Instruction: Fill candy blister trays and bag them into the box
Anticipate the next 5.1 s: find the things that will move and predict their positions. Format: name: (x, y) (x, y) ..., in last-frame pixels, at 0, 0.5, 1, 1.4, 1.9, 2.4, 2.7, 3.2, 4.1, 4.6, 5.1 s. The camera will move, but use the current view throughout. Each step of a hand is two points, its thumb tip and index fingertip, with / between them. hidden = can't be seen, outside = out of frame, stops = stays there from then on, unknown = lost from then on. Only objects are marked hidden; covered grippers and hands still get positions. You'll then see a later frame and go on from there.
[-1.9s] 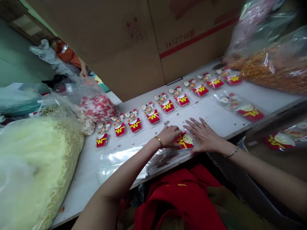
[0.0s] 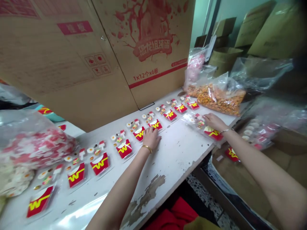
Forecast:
candy blister tray with red fries carton: (206, 128) (205, 135) stops
candy blister tray with red fries carton: (153, 122) (165, 164) (159, 172) (151, 187) (142, 207) (146, 205) (147, 204) (157, 185) (160, 174) (162, 191) (188, 141)
clear plastic sleeve: hidden hidden hidden outside outside (96, 208) (107, 195) (127, 199) (149, 191) (161, 196) (185, 138)
left hand: (161, 136)/(159, 131) (162, 188)/(164, 183) outside (101, 226)/(100, 228) (114, 215)/(116, 218) (124, 221)/(128, 201) (121, 225)/outside (152, 209)/(150, 212) (162, 168)/(162, 169) (171, 149)/(167, 151) (154, 139)/(150, 135)
right hand: (203, 117)/(202, 118) (174, 182)/(155, 163) (164, 192)/(147, 170) (151, 207)/(138, 180) outside/(122, 205) (143, 229)/(128, 199) (144, 226)/(131, 195) (151, 200)/(145, 175) (177, 163)/(174, 158) (172, 155)/(174, 154) (179, 159)/(180, 146)

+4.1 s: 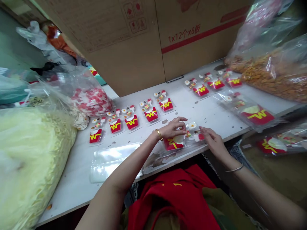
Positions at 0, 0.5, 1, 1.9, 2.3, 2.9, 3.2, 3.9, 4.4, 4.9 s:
candy blister tray with red fries carton: (181, 137) (182, 150) (217, 116) (218, 119) stops
candy blister tray with red fries carton: (164, 102) (164, 102) (164, 101) (173, 144) (161, 156) (162, 158) (162, 158) (169, 149) (166, 150) (155, 163)
clear plastic sleeve: (170, 147) (181, 152) (215, 112) hidden hidden hidden hidden hidden hidden hidden
clear plastic sleeve: hidden hidden hidden (117, 166) (119, 164) (125, 152) (132, 144) (154, 160) (161, 155) (154, 166)
left hand: (186, 133)/(185, 133) (198, 118)/(193, 119) (179, 109)/(175, 104) (133, 158)/(133, 158) (137, 155)/(137, 158) (148, 163)/(149, 149) (142, 164)/(140, 166) (161, 158)/(161, 149) (163, 148)/(162, 148) (172, 131)/(169, 133)
right hand: (202, 132)/(198, 128) (199, 122)/(200, 123) (202, 131)/(206, 119) (175, 157)/(160, 140) (161, 170)/(146, 150) (161, 174)/(150, 152) (159, 170)/(150, 148) (171, 165)/(161, 138) (185, 143)/(183, 136) (173, 138)/(175, 140)

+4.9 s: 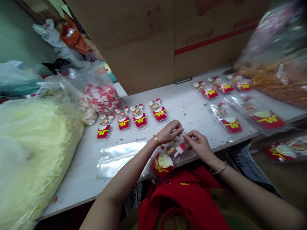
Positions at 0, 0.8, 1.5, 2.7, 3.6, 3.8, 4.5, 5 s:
candy blister tray with red fries carton: (166, 160) (234, 123) stops
candy blister tray with red fries carton: (158, 111) (158, 110) (169, 144) (169, 152) (171, 151) (170, 149) (172, 144) (171, 142)
clear plastic sleeve: (164, 163) (232, 120) hidden hidden hidden hidden hidden hidden
clear plastic sleeve: hidden hidden (125, 162) (130, 151) (140, 138) (141, 140) (155, 155) (164, 147)
left hand: (184, 129)/(180, 131) (168, 123)/(167, 120) (146, 153)/(142, 152) (155, 155)/(152, 150) (150, 155)/(148, 156) (150, 157)/(149, 162) (161, 150)/(163, 140) (159, 146)/(157, 144)
right hand: (184, 136)/(186, 139) (230, 111)/(231, 107) (179, 159)/(157, 143) (170, 166)/(154, 145) (168, 166)/(159, 142) (165, 164)/(159, 139) (168, 149)/(166, 139) (184, 144)/(190, 132)

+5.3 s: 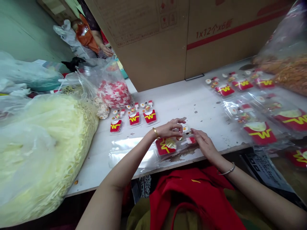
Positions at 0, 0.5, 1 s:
candy blister tray with red fries carton: (174, 142) (177, 147) (257, 117)
clear plastic sleeve: (170, 147) (177, 149) (256, 115)
left hand: (182, 136)/(180, 136) (189, 112)/(185, 115) (220, 114)/(213, 110)
right hand: (194, 133)/(189, 130) (192, 121)/(195, 117) (268, 99)/(257, 104)

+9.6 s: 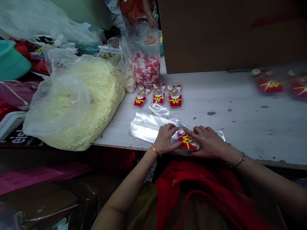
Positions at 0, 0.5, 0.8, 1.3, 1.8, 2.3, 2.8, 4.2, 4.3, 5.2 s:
candy blister tray with red fries carton: (196, 142) (196, 138) (198, 134) (210, 136) (198, 133) (217, 136) outside hidden hidden hidden
candy blister tray with red fries carton: (298, 86) (298, 86) (298, 86) (298, 86) (298, 86) (298, 86) (299, 81) (202, 137) (199, 138) (207, 142)
clear plastic sleeve: (164, 119) (168, 119) (171, 126) (191, 137) (191, 137) (217, 137) outside hidden hidden hidden
clear plastic sleeve: hidden hidden hidden hidden hidden hidden hidden (156, 128) (158, 127) (179, 115)
left hand: (181, 141)/(182, 130) (172, 136)/(171, 140) (188, 142)/(186, 145) (199, 139)/(198, 131) (217, 127)/(212, 127) (241, 103)/(231, 106) (305, 93)/outside (171, 127)/(170, 131) (174, 127)/(173, 131) (186, 134)/(190, 127)
right hand: (191, 152)/(184, 129) (189, 147)/(187, 126) (191, 141)/(193, 122) (213, 143)/(227, 120) (223, 132)/(221, 125) (242, 112)/(247, 110) outside (200, 148)/(193, 123) (197, 150)/(189, 125) (202, 151)/(200, 128)

